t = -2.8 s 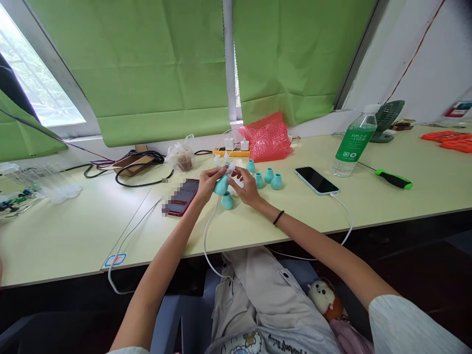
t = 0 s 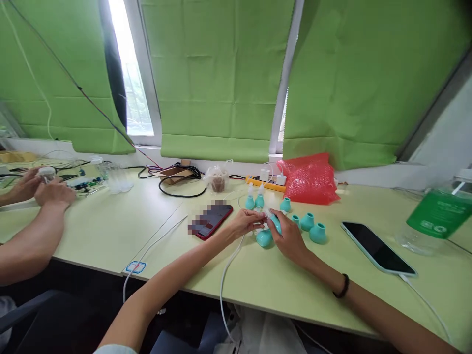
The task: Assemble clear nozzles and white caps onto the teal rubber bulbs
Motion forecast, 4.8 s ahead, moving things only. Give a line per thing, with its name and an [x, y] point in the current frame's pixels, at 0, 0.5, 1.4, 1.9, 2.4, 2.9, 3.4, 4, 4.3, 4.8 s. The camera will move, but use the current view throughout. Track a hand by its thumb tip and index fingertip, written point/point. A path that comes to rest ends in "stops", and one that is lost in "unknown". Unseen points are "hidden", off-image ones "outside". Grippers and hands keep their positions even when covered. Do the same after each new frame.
teal rubber bulb: [274, 225] [272, 249] [281, 247] [281, 241] [277, 239] [275, 241] [277, 239] stops
clear plastic nozzle: [268, 214] [273, 232] [273, 232] [276, 235] [278, 236] [280, 243] [281, 239] [280, 240] [279, 241] [277, 235]
left hand: [264, 215]/[265, 218] [268, 231]/[268, 233] [269, 238]/[273, 234] [270, 237]/[274, 234] [270, 240]/[277, 237] [272, 243]/[277, 239] [271, 239]/[276, 235] [269, 237]/[275, 239] [269, 236]/[275, 240] [268, 235]/[270, 235]
right hand: [270, 220]/[267, 212] [267, 240]/[273, 237] [271, 243]/[277, 240] [273, 246]/[275, 233] [273, 248]/[276, 236] [274, 251]/[273, 240] [274, 251]/[277, 234] [273, 253]/[275, 237] [273, 254]/[274, 238] [272, 246]/[277, 237]

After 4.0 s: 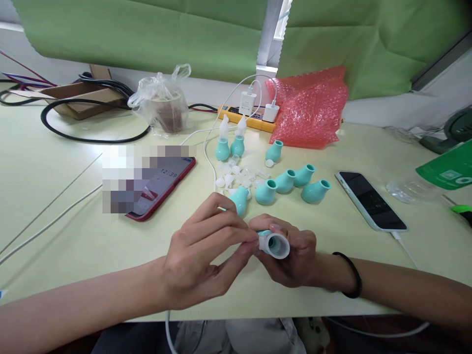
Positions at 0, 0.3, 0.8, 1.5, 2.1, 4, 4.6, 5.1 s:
teal rubber bulb: [268, 239] [268, 240] [275, 239] [272, 225] [276, 220] [279, 301] [265, 217] [260, 212]
clear plastic nozzle: [276, 245] [275, 245] [271, 232] [287, 196] [288, 188] [292, 224] hidden hidden
clear plastic nozzle: [223, 137] [223, 137] [223, 137] [223, 137] [223, 137] [223, 137] [223, 137] [240, 147]
left hand: [255, 242]/[271, 252] [254, 240]/[270, 257] [251, 233]/[257, 241] [274, 196]/[280, 199] [247, 145]/[253, 150] [336, 174]/[278, 228] [251, 167]/[252, 164] [230, 129]/[236, 97]
right hand: [257, 253]/[269, 244] [256, 253]/[266, 244] [257, 243]/[270, 236] [274, 210]/[289, 207] [281, 201]/[290, 199] [254, 287]/[255, 282] [253, 215]/[249, 215] [251, 219]/[250, 216]

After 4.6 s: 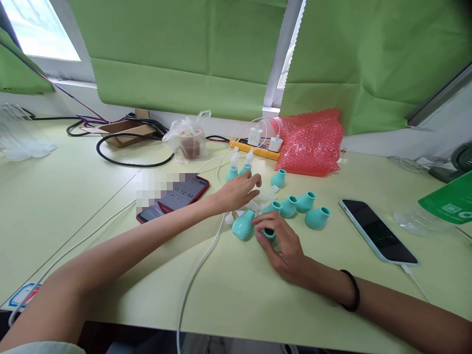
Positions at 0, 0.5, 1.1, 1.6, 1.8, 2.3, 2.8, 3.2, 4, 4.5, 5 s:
teal rubber bulb: [268, 236] [265, 231] [265, 231] [266, 230] [266, 230] [266, 230] [266, 230] [269, 215] [273, 198] [279, 202] [280, 199]
teal rubber bulb: [232, 174] [232, 174] [275, 231] [270, 246] [273, 251] [275, 243] [301, 230] [309, 249] [291, 231] [294, 226] [294, 243]
teal rubber bulb: [243, 225] [243, 225] [243, 225] [243, 225] [243, 225] [243, 225] [243, 225] [251, 214] [263, 197] [265, 202] [263, 227]
teal rubber bulb: [271, 209] [271, 209] [271, 209] [271, 209] [271, 209] [271, 209] [271, 209] [271, 209] [274, 186] [275, 183] [276, 182]
teal rubber bulb: [278, 179] [278, 179] [278, 179] [278, 179] [278, 179] [278, 179] [278, 179] [278, 179] [278, 179] [291, 175] [292, 172]
clear plastic nozzle: [234, 164] [249, 175] [285, 201] [281, 218] [283, 221] [282, 216] [311, 202] [316, 223] [284, 212] [297, 207] [290, 219]
white pointed cap: [235, 156] [235, 156] [292, 177] [289, 196] [289, 198] hidden hidden hidden hidden hidden hidden
left hand: [258, 192]/[259, 189] [241, 161]/[247, 138] [295, 188]/[296, 189] [299, 197]/[282, 216] [297, 200]/[281, 215] [259, 198]/[262, 189] [301, 205]/[298, 206] [321, 238]/[310, 237] [266, 211]/[281, 203] [268, 207]/[283, 193] [286, 224]/[279, 223]
right hand: [259, 235]/[255, 233] [257, 238]/[256, 235] [258, 258]/[288, 231] [259, 262]/[271, 231] [259, 276]/[270, 238] [268, 261]/[277, 239] [298, 237]/[317, 229] [306, 247]/[301, 222] [285, 225]/[277, 221] [292, 218]/[288, 217] [291, 235]/[284, 230]

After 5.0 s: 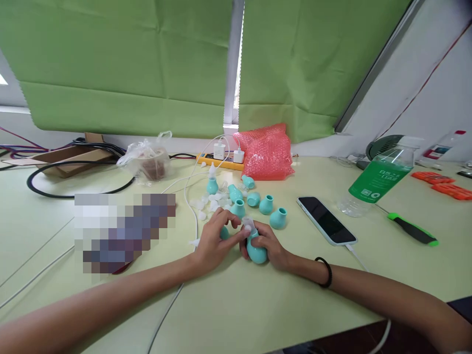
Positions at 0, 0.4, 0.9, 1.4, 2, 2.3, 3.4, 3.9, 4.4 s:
teal rubber bulb: [257, 249] [255, 250] [253, 251] [250, 248] [257, 252] [257, 247] [261, 275] [244, 225] [238, 225]
clear plastic nozzle: [249, 227] [251, 229] [249, 230] [250, 224] [254, 230] [254, 227] [233, 225] hidden hidden
left hand: [246, 233]/[239, 233] [249, 240]/[247, 231] [243, 237]/[249, 235] [243, 232]/[249, 229] [248, 233]/[249, 241] [239, 220]/[239, 222] [239, 216]/[222, 235] [224, 221]/[225, 218] [219, 179]/[213, 158]
right hand: [251, 242]/[245, 238] [248, 242]/[246, 243] [247, 244]/[245, 247] [243, 235]/[242, 234] [251, 246]/[246, 244] [251, 242]/[249, 242] [244, 278]/[252, 285] [249, 222]/[247, 213] [242, 232]/[243, 217]

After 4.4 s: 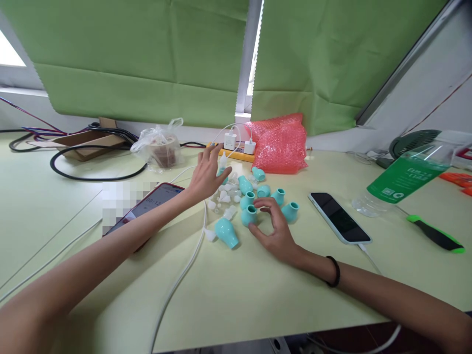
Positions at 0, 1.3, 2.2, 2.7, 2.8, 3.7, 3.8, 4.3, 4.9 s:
teal rubber bulb: [222, 175] [272, 229] [277, 223] [275, 234] [275, 240] [279, 247] [279, 244] [279, 240] [276, 243]
clear plastic nozzle: hidden [261, 211] [272, 200] [274, 208] [274, 212] [278, 221] [278, 220] [278, 211] [270, 213]
left hand: [231, 169]/[226, 146] [267, 195]/[271, 199] [276, 207]/[268, 214] [270, 221]/[269, 223] [273, 229]/[267, 227] [272, 222]/[261, 223] [273, 220]/[264, 221] [268, 212]/[260, 219] [266, 216]/[258, 223]
right hand: [253, 223]/[255, 208] [266, 230]/[266, 210] [275, 215]/[278, 205] [269, 229]/[281, 214] [269, 234]/[281, 220] [272, 238]/[284, 229] [272, 235]/[285, 226] [272, 227]/[283, 221] [269, 231]/[278, 223]

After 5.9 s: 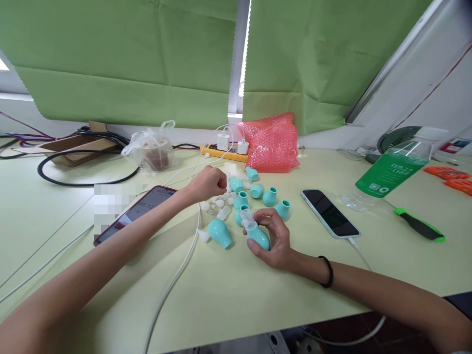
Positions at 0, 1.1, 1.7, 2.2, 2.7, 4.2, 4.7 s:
teal rubber bulb: [259, 237] [267, 224] [270, 241] [264, 273] [251, 266] [253, 210] [253, 208]
clear plastic nozzle: [247, 219] [254, 206] [261, 228] [258, 248] [240, 195] hidden hidden
left hand: [224, 190]/[225, 192] [261, 194]/[241, 206] [274, 215]/[246, 233] [276, 233]/[245, 240] [244, 197]/[229, 198] [226, 212]/[228, 206] [228, 193]/[229, 190]
right hand: [249, 242]/[255, 221] [263, 201]/[252, 219] [256, 250]/[253, 245] [251, 277]/[250, 275] [246, 275]/[235, 265] [246, 220]/[237, 210] [249, 214]/[246, 204]

